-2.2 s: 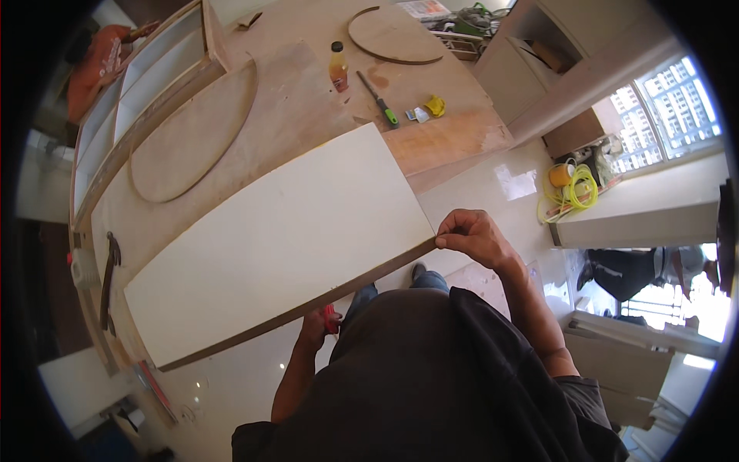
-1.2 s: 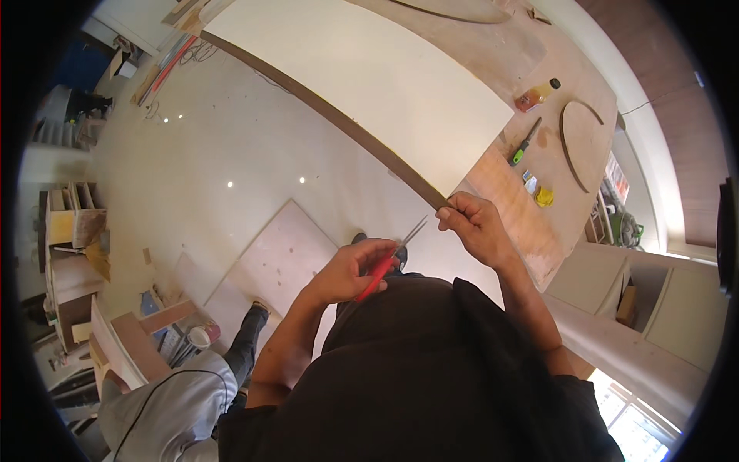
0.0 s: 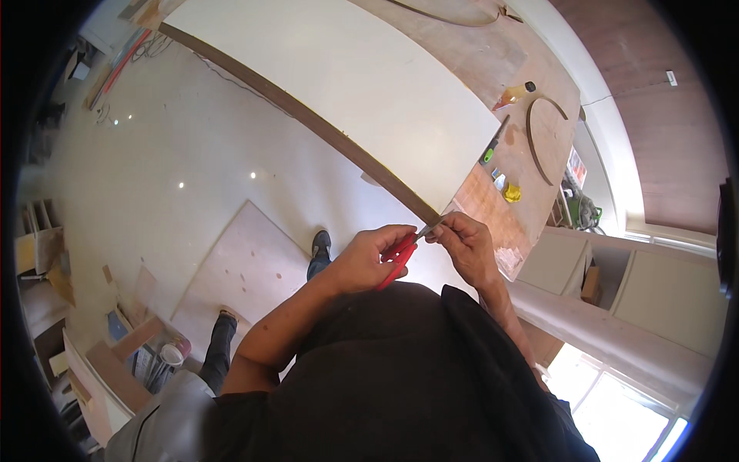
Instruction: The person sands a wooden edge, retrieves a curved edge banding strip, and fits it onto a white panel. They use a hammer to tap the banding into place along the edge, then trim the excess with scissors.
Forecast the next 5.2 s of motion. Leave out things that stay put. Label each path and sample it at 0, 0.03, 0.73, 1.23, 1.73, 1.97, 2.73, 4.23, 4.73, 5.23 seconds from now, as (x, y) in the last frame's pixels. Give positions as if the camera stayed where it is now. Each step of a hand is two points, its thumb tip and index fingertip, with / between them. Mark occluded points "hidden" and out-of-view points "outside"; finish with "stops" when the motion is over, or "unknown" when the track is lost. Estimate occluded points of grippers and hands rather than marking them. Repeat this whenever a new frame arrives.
red-handled scissors: (408, 245) (408, 245) (409, 244) (411, 247) (412, 244) (413, 243) (408, 253) (314, 253) (319, 256) (331, 249)
left hand: (404, 274)/(414, 233) (404, 273)/(414, 232) (403, 267)/(413, 236) (401, 269)/(414, 238) (406, 265)/(416, 234) (407, 264)/(416, 233) (409, 268)/(403, 247) (324, 264)/(316, 248) (329, 267)/(317, 247) (337, 266)/(326, 246)
right hand: (434, 227)/(429, 231) (434, 228)/(429, 232) (433, 228)/(430, 236) (434, 230)/(429, 237) (435, 231)/(434, 235) (432, 236)/(434, 233) (411, 236)/(413, 232) (395, 210)/(388, 206) (386, 233)/(380, 228) (380, 247)/(378, 242)

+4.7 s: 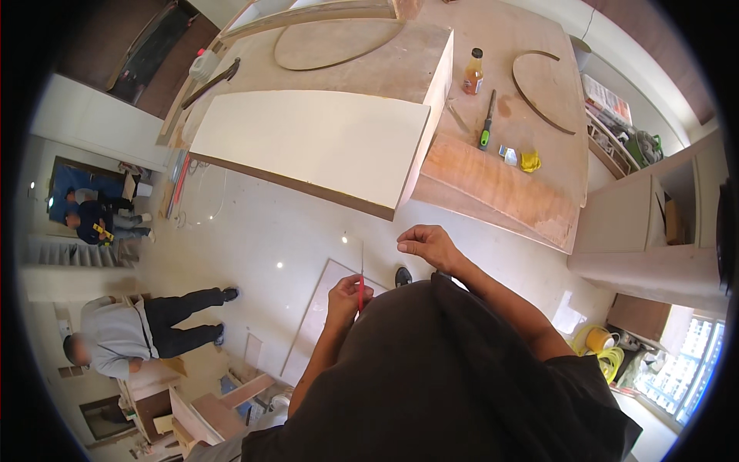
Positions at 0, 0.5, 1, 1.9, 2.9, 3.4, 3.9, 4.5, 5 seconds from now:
red-handled scissors: (361, 283) (371, 275) (368, 279) (383, 155) (393, 176) (387, 182) stops
left hand: (369, 289)/(361, 276) (377, 288)/(369, 274) (372, 292)/(365, 278) (359, 155)/(393, 140) (387, 156)/(404, 165) (387, 155)/(397, 170) (388, 154)/(398, 170) (387, 155)/(393, 168) (386, 157)/(390, 164)
right hand: (399, 246)/(399, 244) (405, 261)/(408, 258) (395, 225)/(389, 228) (369, 250)/(372, 241) (353, 188)/(339, 195) (345, 190)/(335, 193) (341, 188)/(334, 202) (341, 190)/(337, 193) (342, 186)/(334, 204)

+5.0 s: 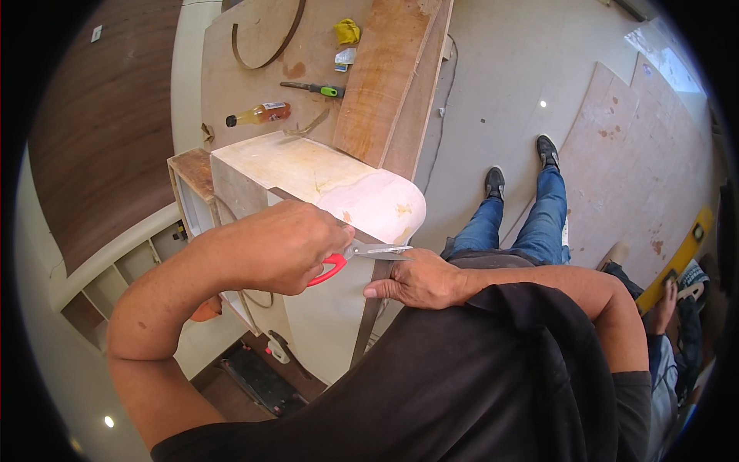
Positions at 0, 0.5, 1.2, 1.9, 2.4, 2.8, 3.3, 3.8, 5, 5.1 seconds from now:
red-handled scissors: (350, 252) (352, 249) (356, 252) (343, 212) (369, 179) (377, 188) (412, 159) (390, 194) (358, 103) (358, 103)
left hand: (316, 258)/(329, 249) (316, 259)/(331, 247) (320, 263)/(339, 246) (319, 224)/(335, 200) (337, 216)/(328, 174) (327, 238)/(310, 208) (369, 231)/(337, 196) (367, 259)/(329, 245) (373, 331)/(360, 343) (368, 326)/(354, 340)
right hand: (365, 293)/(397, 290) (365, 293)/(398, 293) (364, 292)/(392, 286) (365, 292)/(400, 289) (379, 237)/(389, 251) (418, 217)/(417, 216) (367, 160)/(377, 169) (392, 155)/(382, 137) (326, 98)/(312, 76) (361, 130)/(346, 109)

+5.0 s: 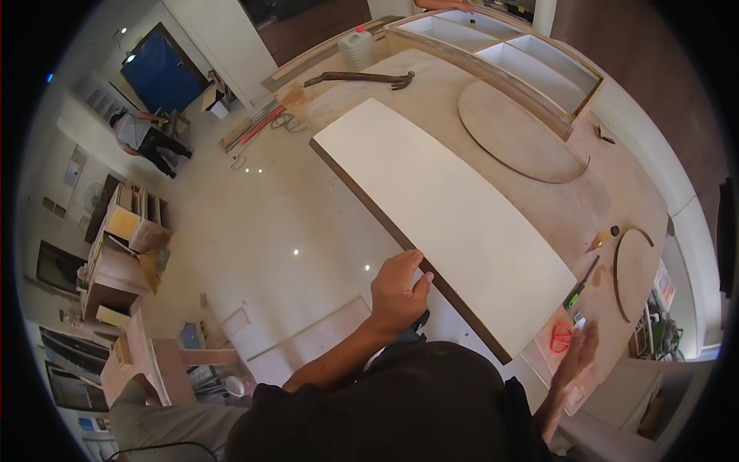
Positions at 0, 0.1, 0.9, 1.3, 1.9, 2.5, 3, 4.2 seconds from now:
red-handled scissors: (560, 338) (560, 338) (558, 344) (566, 362) (402, 305) (319, 200) (311, 182) (295, 187)
left hand: (427, 274)/(420, 255) (430, 265)/(422, 244) (374, 256)/(373, 237) (372, 283)/(368, 268) (339, 259)/(360, 255) (295, 200)/(317, 190) (282, 182)/(303, 184) (277, 194)/(291, 194)
right hand: (578, 332)/(592, 323) (552, 344)/(564, 332) (561, 339)/(572, 350) (578, 354)/(576, 356) (389, 297)/(391, 301) (302, 174)/(305, 185) (297, 161)/(301, 171) (286, 169)/(286, 174)

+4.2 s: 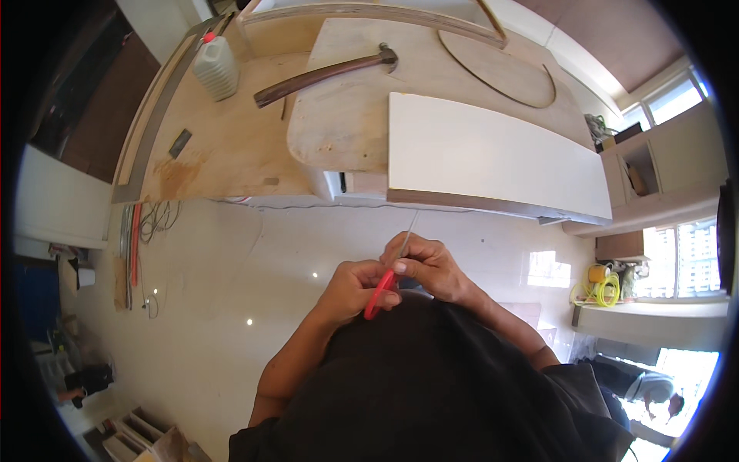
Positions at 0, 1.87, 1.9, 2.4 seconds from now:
red-handled scissors: (391, 271) (393, 214) stops
left hand: (395, 301)/(397, 283) (401, 243)/(390, 226) (401, 242)/(390, 226) (393, 231)/(384, 209)
right hand: (396, 264)/(391, 270) (428, 189)/(420, 155) stops

